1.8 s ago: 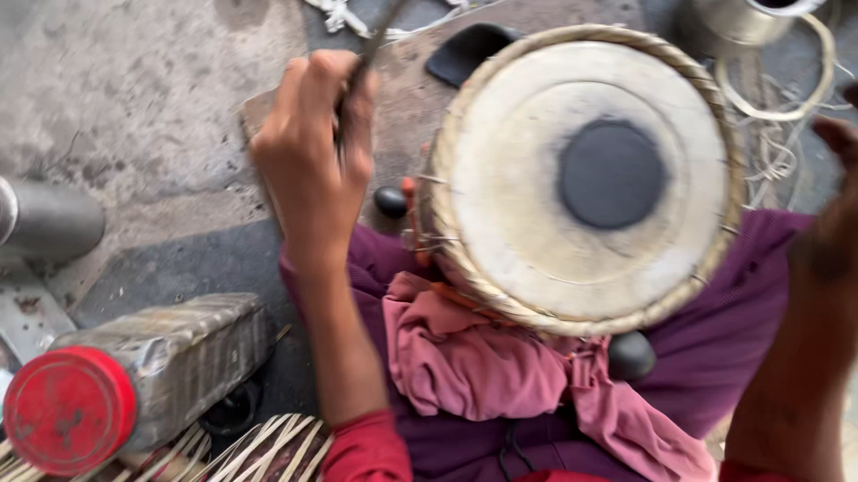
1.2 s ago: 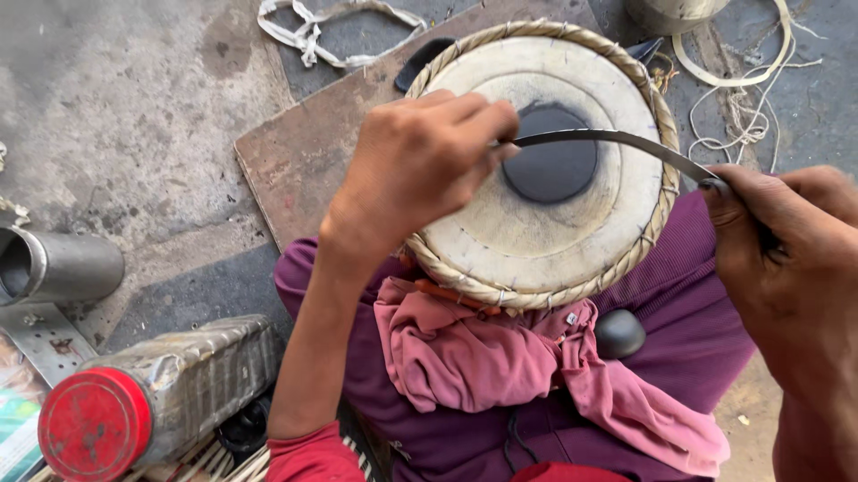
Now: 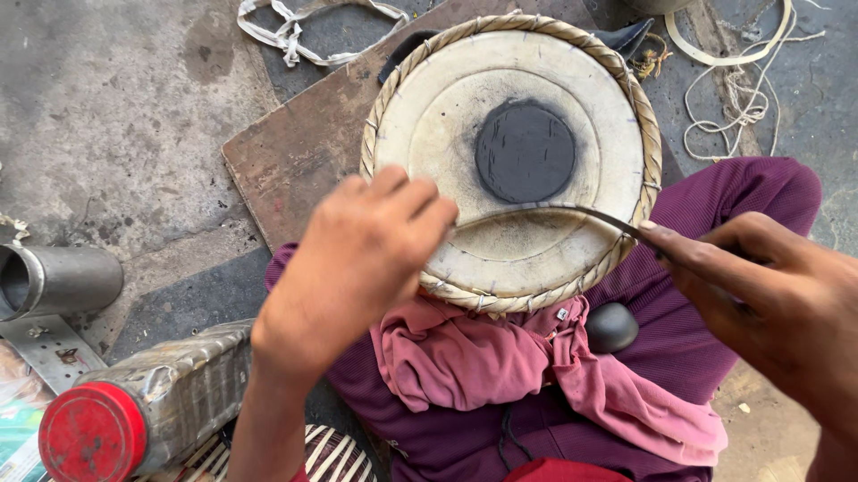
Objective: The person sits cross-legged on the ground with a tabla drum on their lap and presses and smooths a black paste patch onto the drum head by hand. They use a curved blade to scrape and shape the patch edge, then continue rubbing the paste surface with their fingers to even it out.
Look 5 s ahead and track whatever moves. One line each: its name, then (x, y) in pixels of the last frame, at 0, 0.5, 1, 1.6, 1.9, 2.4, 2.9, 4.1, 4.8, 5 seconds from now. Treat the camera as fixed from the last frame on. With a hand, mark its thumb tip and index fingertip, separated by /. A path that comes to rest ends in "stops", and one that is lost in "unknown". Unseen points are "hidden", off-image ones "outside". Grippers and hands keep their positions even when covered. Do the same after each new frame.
tabla drum: (512, 163) (512, 163) (512, 163) (512, 163) (512, 163) (510, 170) (510, 167) (399, 157) (405, 173) (371, 161)
curved metal blade: (550, 206) (701, 147) (397, 134) (319, 131) (320, 120) (322, 75) stops
left hand: (409, 237)/(431, 222) (516, 240)/(509, 218) (334, 180)/(336, 180) (325, 144)/(315, 147) (347, 90)/(339, 63) (429, 122)/(397, 65) (425, 119)/(395, 61) (562, 126)/(552, 17) (428, 75)/(378, 2) (540, 130)/(524, 14)
right hand: (671, 275)/(650, 233) (594, 254)/(684, 156) (768, 58)/(759, 59) (541, 249)/(518, 186) (554, 222)/(545, 151) (541, 222)/(536, 148) (521, 204)/(509, 146) (535, 88)/(515, 52) (538, 96)/(538, 52) (503, 100)/(510, 62)

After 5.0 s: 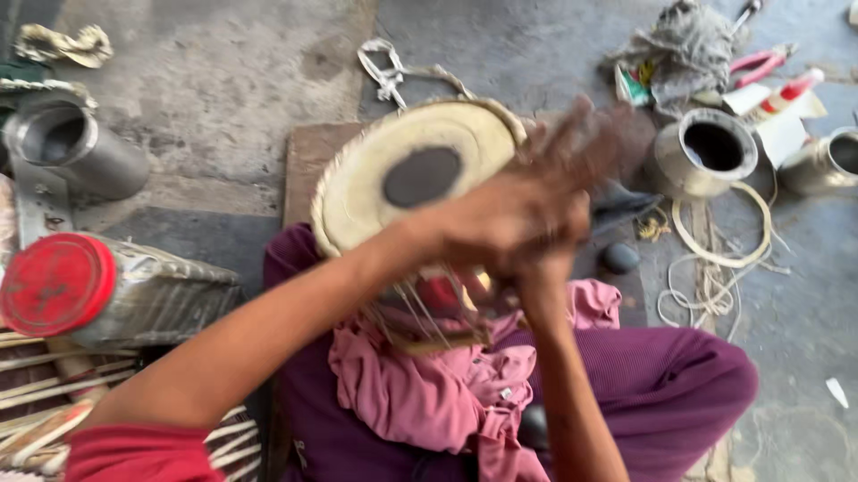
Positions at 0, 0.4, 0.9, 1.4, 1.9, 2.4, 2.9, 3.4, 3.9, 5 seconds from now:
tabla drum: (426, 194) (456, 215) (455, 211) (452, 230) (461, 238) (467, 234) (451, 223) (466, 227) (475, 226) (593, 261)
left hand: (561, 238)/(584, 152) (539, 238)/(555, 157) (555, 242)/(578, 151) (553, 309)/(589, 204) (591, 364)/(651, 246) (540, 305)/(571, 258) (506, 223)/(520, 207) (539, 196)/(557, 164) (629, 259)/(676, 213) (524, 304)/(504, 237)
right hand: (541, 205)/(558, 181) (571, 208)/(574, 188) (581, 218)/(580, 200) (588, 237)/(572, 223) (567, 245)/(613, 213) (600, 255)/(593, 238) (567, 227)/(578, 199) (593, 237)/(598, 217) (606, 267)/(602, 248) (565, 238)/(573, 183)

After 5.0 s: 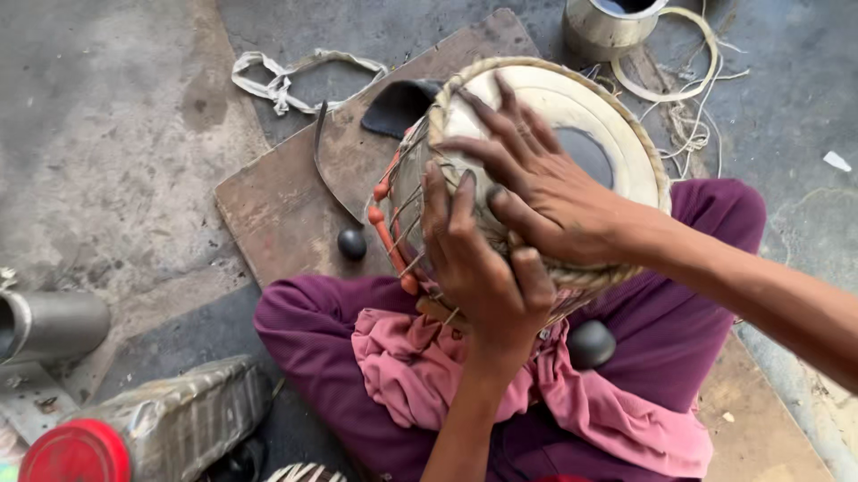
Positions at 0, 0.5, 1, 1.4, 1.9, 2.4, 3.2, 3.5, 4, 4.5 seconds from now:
tabla drum: (543, 174) (531, 184) (480, 214) (487, 212) (484, 208) (482, 204) (482, 204) (482, 204) (482, 204) (495, 204)
large black polishing stone: (591, 344) (591, 344) (591, 344) (575, 352) (574, 352) (650, 329) (530, 274) (535, 246) (537, 197) (544, 139)
left hand: (503, 244)/(452, 193) (504, 251)/(457, 226) (429, 318)/(366, 278) (436, 306)/(385, 270) unknown
right hand: (513, 157)/(494, 100) (550, 101)/(548, 63) (680, 166)/(686, 152) (585, 369)/(578, 320) (572, 370)/(570, 317) (645, 306)/(640, 285) (571, 148)/(597, 105) (634, 78)/(563, 91) (632, 62)/(592, 70) (579, 98)/(569, 72)

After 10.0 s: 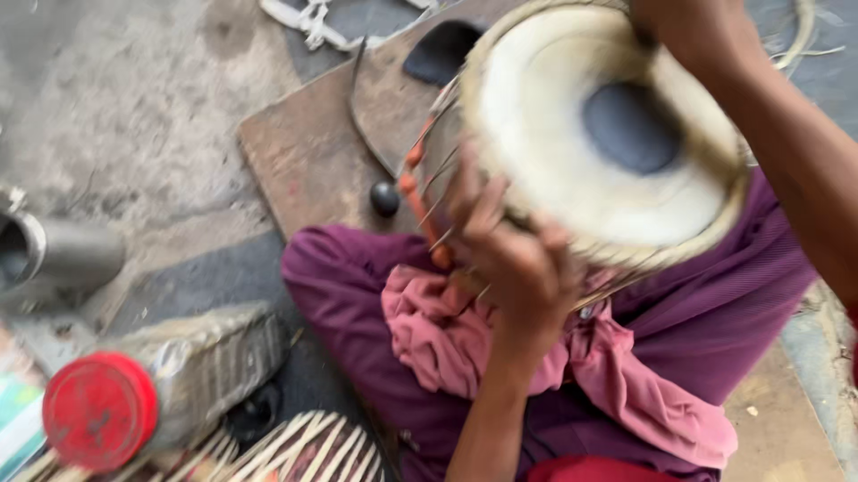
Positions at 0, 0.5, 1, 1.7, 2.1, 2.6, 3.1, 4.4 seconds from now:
tabla drum: (601, 131) (604, 122) (603, 109) (585, 127) (572, 162) (560, 173) (499, 163) (471, 135)
large black polishing stone: (646, 24) hidden hidden hidden hidden (545, 251) hidden hidden
left hand: (547, 194)/(504, 161) (549, 198)/(509, 161) (539, 190)/(525, 154) (497, 193)/(506, 160) (479, 251)/(471, 213) (592, 233)/(517, 202) (599, 117)/(562, 102) unknown

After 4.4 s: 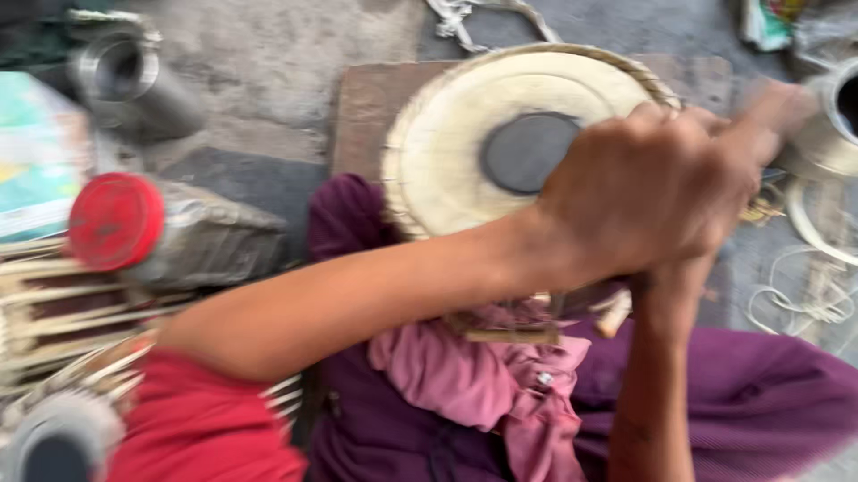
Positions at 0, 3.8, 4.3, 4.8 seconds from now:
tabla drum: (534, 171) (530, 197) (505, 188) (496, 191)
right hand: (714, 149)/(678, 148) (691, 213)/(685, 191) (671, 212)/(655, 194) (666, 181)/(650, 171)

